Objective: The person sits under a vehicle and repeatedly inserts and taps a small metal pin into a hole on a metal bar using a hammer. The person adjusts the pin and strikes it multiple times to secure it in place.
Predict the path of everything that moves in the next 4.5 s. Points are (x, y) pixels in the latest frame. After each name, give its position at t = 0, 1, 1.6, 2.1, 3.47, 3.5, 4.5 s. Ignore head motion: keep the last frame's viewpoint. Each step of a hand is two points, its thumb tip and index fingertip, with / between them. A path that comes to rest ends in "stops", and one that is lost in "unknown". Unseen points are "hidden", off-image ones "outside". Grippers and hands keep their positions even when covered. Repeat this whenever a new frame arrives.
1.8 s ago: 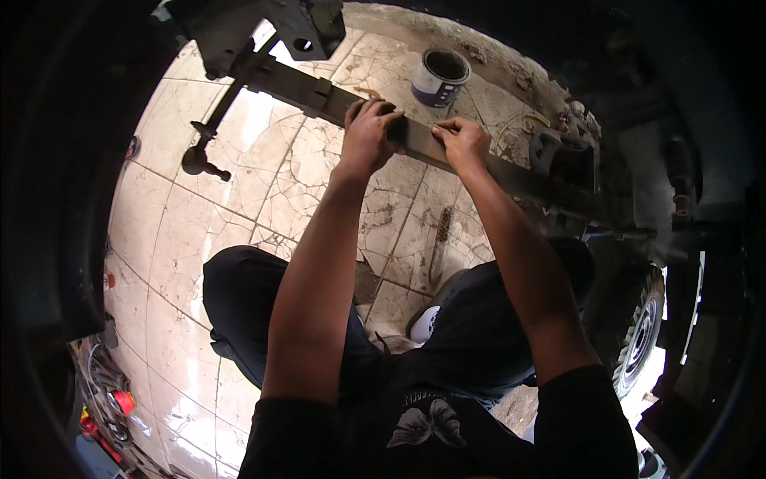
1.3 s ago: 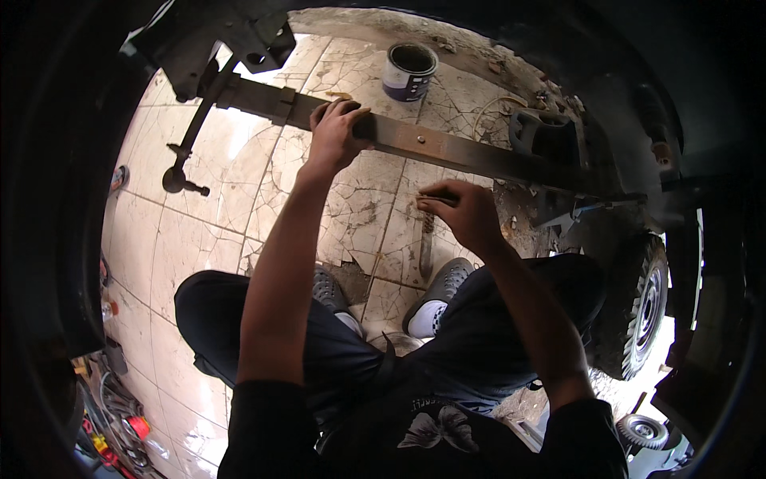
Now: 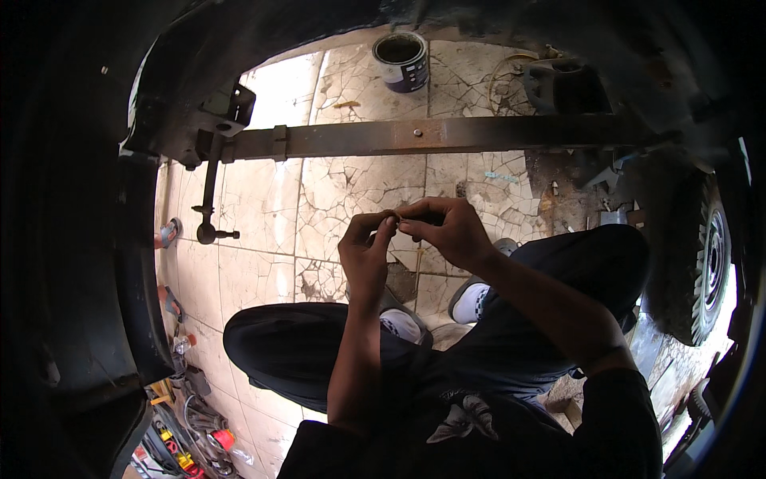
small folded brown sandpaper piece: (396, 219) (404, 211) (404, 216) (451, 166) (456, 151) (447, 152) (443, 121)
left hand: (389, 221)/(387, 217) (389, 200)/(398, 201) (380, 212)/(412, 208) (384, 193)/(428, 193) (390, 149)/(367, 114) stops
right hand: (405, 227)/(400, 217) (407, 221)/(408, 202) (417, 218)/(417, 208) (454, 172)/(453, 160) (461, 151)/(459, 147) (456, 151)/(453, 146) (443, 126)/(444, 119)

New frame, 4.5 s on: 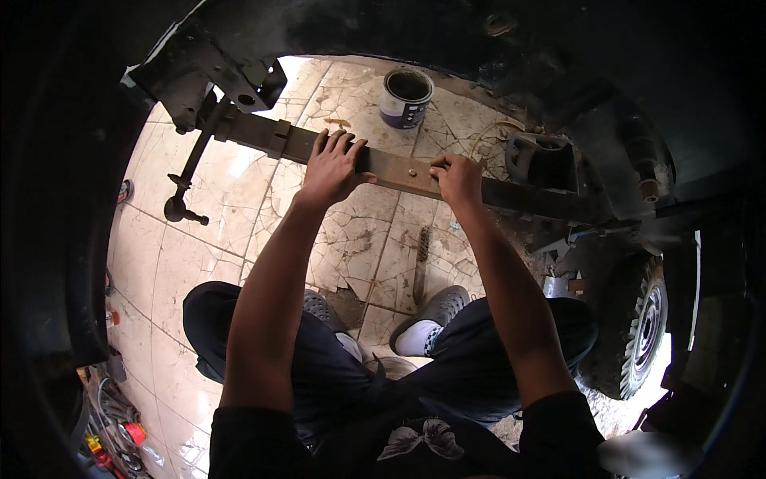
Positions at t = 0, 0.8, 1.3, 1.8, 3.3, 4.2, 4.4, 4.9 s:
small folded brown sandpaper piece: (432, 168) (430, 177) (432, 167) (431, 168) (431, 181) (427, 173) (420, 174) (419, 180)

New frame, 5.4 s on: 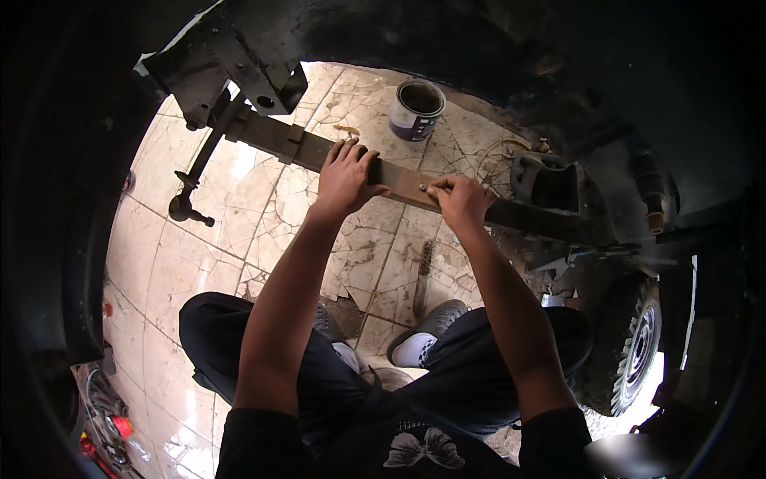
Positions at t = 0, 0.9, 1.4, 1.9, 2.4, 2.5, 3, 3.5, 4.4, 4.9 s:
small folded brown sandpaper piece: (429, 188) (424, 201) (434, 195) (431, 174) (430, 177) (425, 194) (435, 192) (437, 178) (438, 200) (445, 185)
right hand: (429, 190)/(434, 188) (427, 202)/(434, 198) (433, 193)/(440, 190) (429, 179)/(434, 178) (431, 182)/(437, 180) (429, 194)/(435, 188) (434, 195)/(440, 190) (434, 182)/(440, 182) (437, 197)/(441, 195) (444, 186)/(450, 185)

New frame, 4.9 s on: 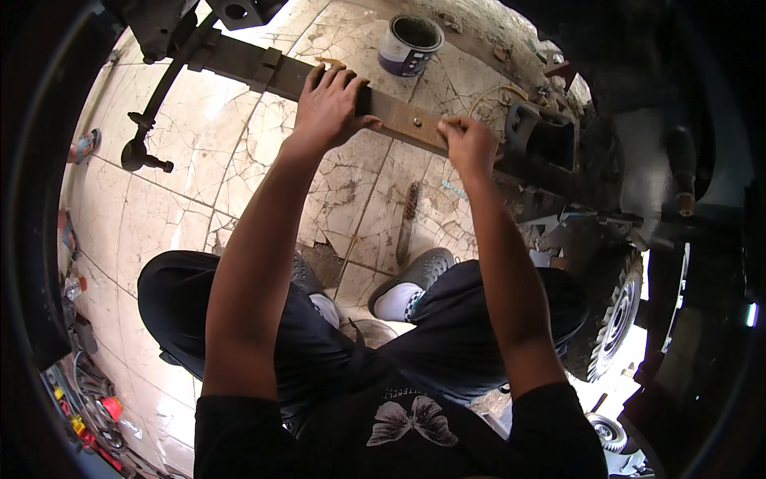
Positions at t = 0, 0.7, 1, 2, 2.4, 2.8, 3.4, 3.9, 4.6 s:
small folded brown sandpaper piece: (440, 123) (408, 196) (397, 201) (365, 211) (372, 197) (367, 194) (301, 205) (309, 167) (418, 147)
left hand: (378, 122)/(362, 75) (380, 121)/(366, 76) (400, 167)/(399, 147) (358, 206)/(354, 195) (357, 205)/(352, 189) (361, 211)/(364, 186) (301, 214)/(301, 209) (303, 171)/(301, 167) (420, 157)/(412, 143)
right hand: (439, 125)/(446, 123) (407, 203)/(409, 196) (402, 215)/(402, 200) (368, 222)/(366, 206) (379, 210)/(376, 198) (372, 205)/(371, 194) (319, 217)/(304, 200) (322, 172)/(313, 154) (420, 152)/(423, 142)

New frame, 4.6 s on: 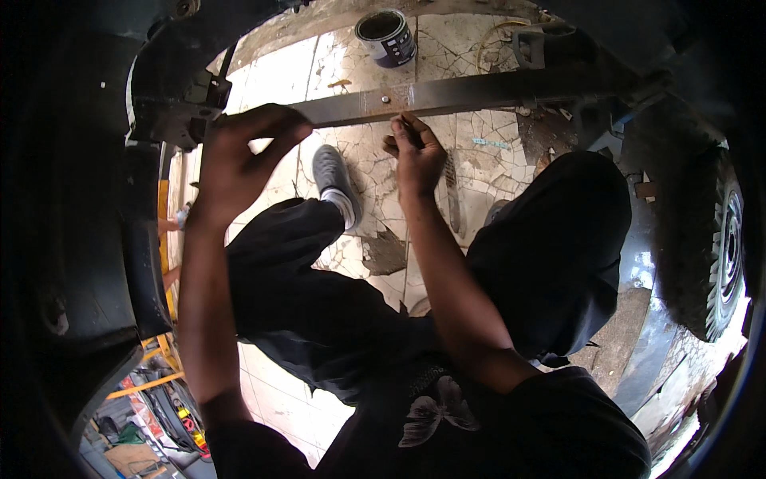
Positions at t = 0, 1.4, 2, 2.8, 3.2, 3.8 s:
small folded brown sandpaper piece: (399, 119) (402, 91) (397, 92) (418, 91) (389, 92) (404, 89)
left hand: (306, 135)/(306, 128) (360, 119)/(367, 93) stops
right hand: (398, 122)/(403, 112) (406, 93)/(405, 87) (400, 97)/(402, 89) (414, 95)/(417, 87) (392, 95)/(395, 86) (400, 96)/(404, 87)

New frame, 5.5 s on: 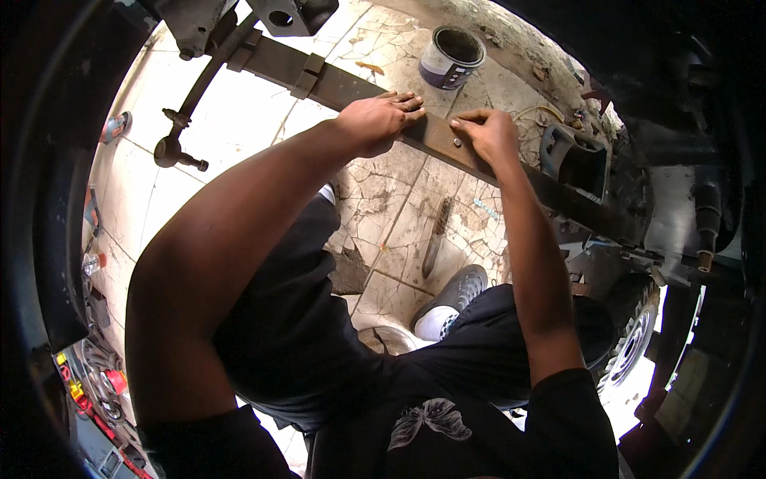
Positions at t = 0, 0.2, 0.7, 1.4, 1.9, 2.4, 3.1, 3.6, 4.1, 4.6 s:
small folded brown sandpaper piece: (451, 121) (444, 118) (457, 121) (453, 123) (464, 125) (466, 123) (441, 113) (444, 112) (443, 115) (431, 126)
left hand: (397, 131)/(422, 109) (394, 131)/(420, 109) (398, 132)/(422, 108) (392, 144)/(418, 106) (392, 136)/(421, 107) (380, 137)/(417, 108) (385, 130)/(408, 106) (377, 130)/(412, 108) stops
right hand: (446, 122)/(453, 119) (445, 122)/(452, 118) (451, 122)/(458, 118) (449, 124)/(456, 120) (459, 127)/(467, 122) (460, 126)/(466, 122) (441, 117)/(449, 114) (443, 116)/(450, 114) (442, 120)/(449, 118) (433, 128)/(439, 127)

